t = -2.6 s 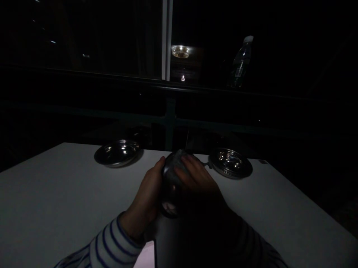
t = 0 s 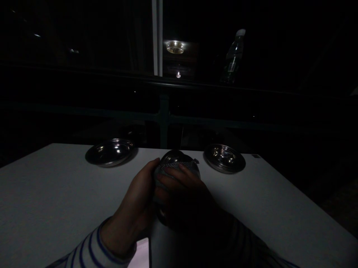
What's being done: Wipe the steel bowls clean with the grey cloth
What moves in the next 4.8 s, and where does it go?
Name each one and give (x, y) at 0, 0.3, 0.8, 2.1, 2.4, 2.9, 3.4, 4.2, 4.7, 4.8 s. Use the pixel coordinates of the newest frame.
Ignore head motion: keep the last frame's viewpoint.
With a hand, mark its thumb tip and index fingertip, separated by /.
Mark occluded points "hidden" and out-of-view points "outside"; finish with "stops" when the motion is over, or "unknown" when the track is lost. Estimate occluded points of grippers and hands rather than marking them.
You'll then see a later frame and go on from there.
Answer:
steel bowl: (176, 185) (174, 183) (167, 171) (175, 182) (174, 181) (176, 183) (176, 178) (173, 180) (168, 170) (166, 167)
grey cloth: (175, 168) (174, 171) (169, 178) (185, 155) (187, 154) (176, 167) (199, 151) (172, 171) stops
left hand: (163, 163)/(171, 168) (165, 164)/(171, 167) (152, 154)/(156, 152) (162, 155)/(166, 177) (159, 154)/(165, 178) (156, 154)/(167, 177) (160, 154)/(167, 162) (159, 159)/(167, 165) (150, 152)/(156, 153) (143, 154)/(150, 150)
right hand: (160, 211)/(153, 192) (161, 213)/(153, 198) (163, 218)/(151, 203) (189, 176)/(181, 157) (193, 171)/(185, 153) (164, 208)/(156, 188) (205, 156)/(196, 146) (160, 214)/(151, 193) (165, 212)/(152, 196) (165, 210)/(153, 195)

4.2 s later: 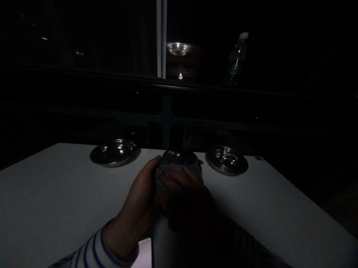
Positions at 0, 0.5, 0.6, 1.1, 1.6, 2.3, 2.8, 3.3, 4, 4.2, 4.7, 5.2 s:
steel bowl: (177, 180) (172, 170) (170, 167) (166, 154) (168, 157) (175, 180) (179, 185) (172, 172) (173, 177) (174, 175) (167, 167) (176, 174)
grey cloth: (176, 171) (175, 173) (176, 174) (185, 171) (188, 171) (197, 154) (182, 166) (201, 152) (192, 156) (173, 173) (183, 158) (188, 155)
left hand: (164, 160)/(172, 165) (155, 153)/(161, 153) (148, 154)/(154, 151) (139, 151)/(146, 138) (143, 152)/(149, 140) (159, 152)/(164, 157) (164, 153)/(172, 171) (149, 152)/(156, 150) (157, 156)/(164, 155) (154, 156)/(163, 157) (149, 152)/(155, 150) (157, 154)/(163, 155)
right hand: (164, 213)/(155, 193) (169, 212)/(157, 195) (169, 210)/(157, 195) (180, 194)/(173, 183) (182, 191)/(179, 174) (203, 166)/(195, 148) (164, 206)/(158, 185) (208, 160)/(201, 144) (190, 174)/(188, 153) (169, 194)/(163, 174) (182, 181)/(180, 160) (181, 182)/(181, 157)

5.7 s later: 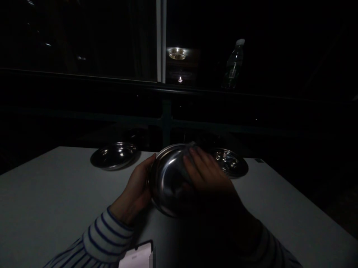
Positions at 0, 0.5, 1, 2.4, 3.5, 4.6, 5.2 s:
steel bowl: (175, 180) (176, 186) (180, 182) (182, 190) (177, 181) (179, 175) (191, 196)
grey cloth: (187, 159) (178, 164) (177, 179) (188, 159) (190, 156) (233, 142) (227, 146)
left hand: (160, 160)/(165, 162) (163, 159)/(171, 169) (162, 160)/(169, 168) (168, 159)/(176, 177) (160, 157)/(167, 160) (165, 154)/(166, 171) (199, 216)/(207, 217)
right hand: (181, 185)/(180, 160) (174, 194)/(168, 173) (162, 216)/(151, 198) (187, 179)/(180, 162) (185, 180)/(183, 158) (238, 150)/(233, 135) (232, 152)/(226, 138)

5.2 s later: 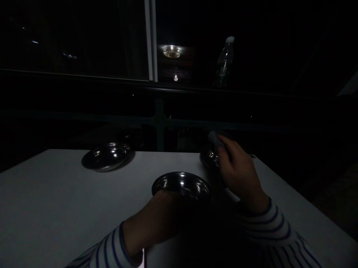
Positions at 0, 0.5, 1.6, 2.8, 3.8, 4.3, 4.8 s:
grey cloth: (215, 143) (196, 168) (172, 179) (209, 177) (165, 172) (176, 182) (176, 170)
left hand: (189, 213)/(197, 214) (181, 192)/(182, 190) (174, 172)/(172, 169) (190, 222)/(194, 184) (178, 181)/(184, 182) (145, 157)/(148, 158) (137, 155)/(137, 151)
right hand: (219, 149)/(215, 136) (200, 160)/(193, 161) (180, 184)/(175, 181) (225, 146)/(219, 141) (180, 184)/(171, 184) (207, 153)/(205, 148) (220, 152)/(215, 147)

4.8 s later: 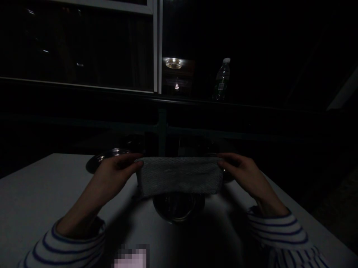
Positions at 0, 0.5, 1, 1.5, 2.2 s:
grey cloth: (179, 176) (191, 189) (192, 194) (169, 198) (184, 195)
left hand: (145, 161)/(144, 158) (160, 178)/(161, 168) (182, 191)/(183, 191) (167, 174)/(172, 172) (179, 196)/(185, 188)
right hand: (219, 161)/(215, 156) (223, 154)/(220, 151) (220, 163)/(214, 154) (200, 224)/(187, 216) (188, 189)/(188, 185)

